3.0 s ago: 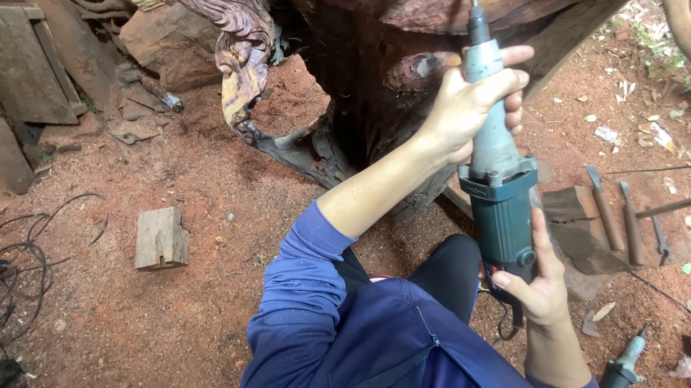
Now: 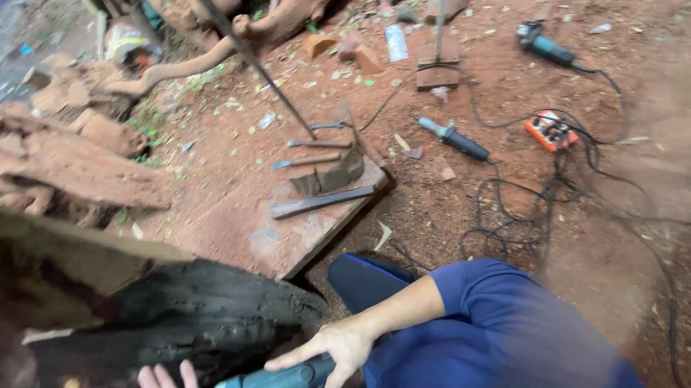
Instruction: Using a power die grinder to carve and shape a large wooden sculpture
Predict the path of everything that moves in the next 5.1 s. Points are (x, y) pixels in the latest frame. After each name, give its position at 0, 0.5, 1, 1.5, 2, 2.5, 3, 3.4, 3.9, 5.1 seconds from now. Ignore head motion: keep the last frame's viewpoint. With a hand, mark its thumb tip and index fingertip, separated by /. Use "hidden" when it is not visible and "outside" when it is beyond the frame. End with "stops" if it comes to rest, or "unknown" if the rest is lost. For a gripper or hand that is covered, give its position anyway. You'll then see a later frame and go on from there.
teal and silver die grinder: (275, 378) (231, 386) (244, 367) (236, 374) (241, 369) (243, 355) (238, 352) (239, 350) (233, 367) (227, 372)
right hand: outside/(278, 368) (344, 376)/(283, 339) (350, 349)/(285, 314) (344, 358)/(277, 330) (345, 346)/(279, 321) (344, 327)/(278, 310) (339, 312)/(270, 304) (338, 309)/(269, 300) (338, 332)/(268, 317) (333, 343)/(266, 319)

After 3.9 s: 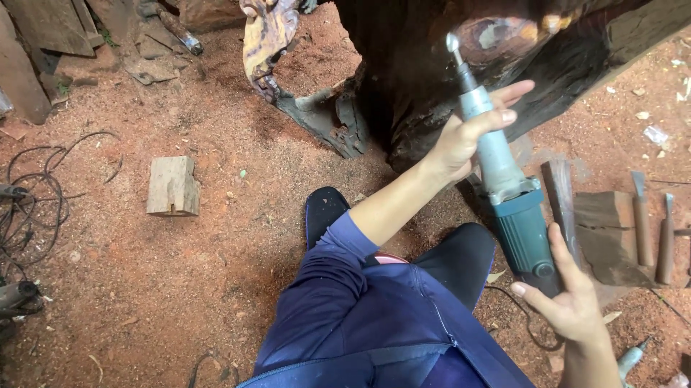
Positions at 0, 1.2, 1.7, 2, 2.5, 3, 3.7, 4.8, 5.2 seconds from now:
teal and silver die grinder: (511, 194) (516, 192) (507, 190) (524, 193) (521, 194) (510, 193) (519, 191) (517, 196) (490, 182)
left hand: (510, 125)/(518, 100) (535, 112)/(553, 94) (536, 107)/(554, 79) (569, 111)/(568, 84) (564, 115)/(552, 116) (546, 119)/(533, 122) (570, 105)/(553, 77) (565, 98)/(547, 73) (523, 88)/(524, 66)
right hand: (516, 296)/(548, 227) (510, 292)/(550, 227) (494, 291)/(533, 225) (502, 290)/(549, 226) (498, 286)/(543, 226) (495, 283)/(536, 222) (499, 294)/(545, 225) (510, 314)/(549, 232) (496, 307)/(525, 218)

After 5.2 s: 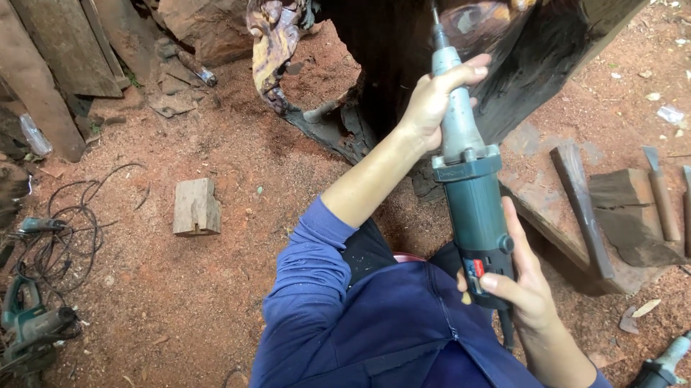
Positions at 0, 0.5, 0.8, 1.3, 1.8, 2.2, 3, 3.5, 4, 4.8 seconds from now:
teal and silver die grinder: (466, 167) (460, 166) (462, 169) (458, 172) (458, 168) (449, 158) (440, 158) (442, 155) (369, 157) (340, 126)
left hand: (481, 78)/(485, 60) (472, 81)/(483, 59) (473, 85)/(483, 64) (468, 89)/(478, 70) (467, 82)/(479, 65) (457, 77)/(474, 72) (445, 78)/(456, 82) (443, 72)/(462, 74) (348, 85)/(355, 80) (310, 67)/(320, 65)
right hand: (485, 282)/(505, 197) (471, 285)/(500, 199) (474, 288)/(503, 203) (469, 288)/(497, 206) (467, 282)/(493, 200) (464, 270)/(487, 188) (457, 275)/(479, 187) (455, 263)/(476, 180) (404, 235)/(408, 168) (379, 201)/(372, 137)

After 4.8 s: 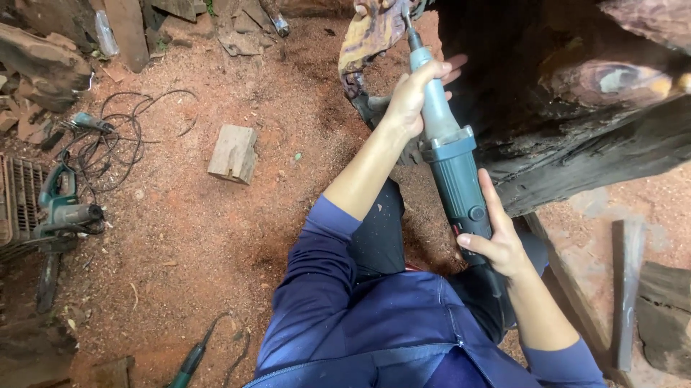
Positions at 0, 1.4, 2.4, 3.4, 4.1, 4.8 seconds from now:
teal and silver die grinder: (448, 147) (528, 238) (547, 240) (552, 242) (570, 245) (594, 258)
left hand: (443, 71)/(448, 69) (579, 178)/(574, 178) (602, 180)/(619, 148) (607, 181)/(618, 151) (627, 179)/(627, 166) (671, 185)/(666, 181)
right hand: (463, 243)/(479, 171) (486, 306)/(548, 263) (503, 330)/(571, 276) (514, 337)/(579, 279) (527, 341)/(596, 281) (543, 352)/(617, 294)

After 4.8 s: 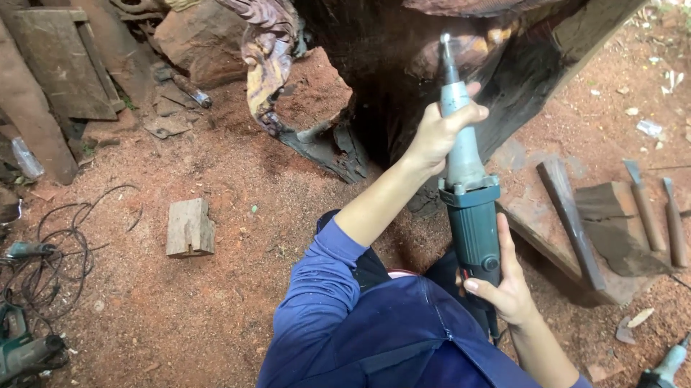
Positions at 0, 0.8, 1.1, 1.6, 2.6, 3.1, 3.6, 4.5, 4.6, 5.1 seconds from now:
teal and silver die grinder: (469, 191) (471, 192) (470, 192) (468, 189) (470, 187) (464, 187) (472, 190) (486, 188) (485, 188) (480, 190)
left hand: (482, 114)/(485, 113) (475, 118)/(470, 120) (472, 120)/(467, 123) (462, 121)/(466, 110) (473, 110)/(479, 97) (460, 115)/(477, 85) (474, 113)/(477, 103) (492, 111)/(484, 104) (490, 112)/(482, 107) (470, 118)/(469, 121)
right hand: (469, 287)/(503, 214) (478, 289)/(503, 213) (480, 289)/(503, 215) (484, 288)/(502, 213) (477, 289)/(504, 212) (475, 288)/(499, 212) (481, 292)/(506, 213) (495, 286)/(518, 206) (498, 285)/(520, 207) (501, 288)/(513, 211)

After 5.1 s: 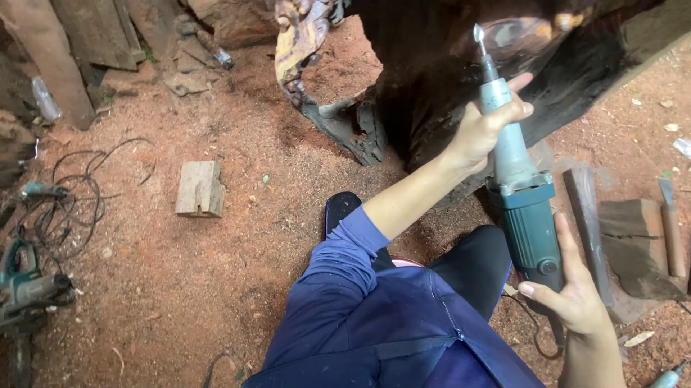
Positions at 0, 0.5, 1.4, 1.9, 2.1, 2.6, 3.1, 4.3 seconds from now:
teal and silver die grinder: (521, 191) (538, 192) (533, 197) (535, 197) (531, 196) (536, 192) (540, 193) (396, 186)
left hand: (527, 111)/(523, 115) (560, 106)/(547, 104) (538, 117)/(535, 118) (540, 122)/(532, 123) (535, 124)/(529, 126) (540, 122)/(532, 126) (570, 118)/(548, 77) (398, 119)/(405, 113)
right hand: (527, 294)/(553, 217) (534, 295)/(568, 221) (538, 294)/(565, 221) (537, 292)/(561, 222) (538, 289)/(559, 221) (541, 281)/(560, 214) (531, 281)/(560, 211) (409, 251)/(423, 190)

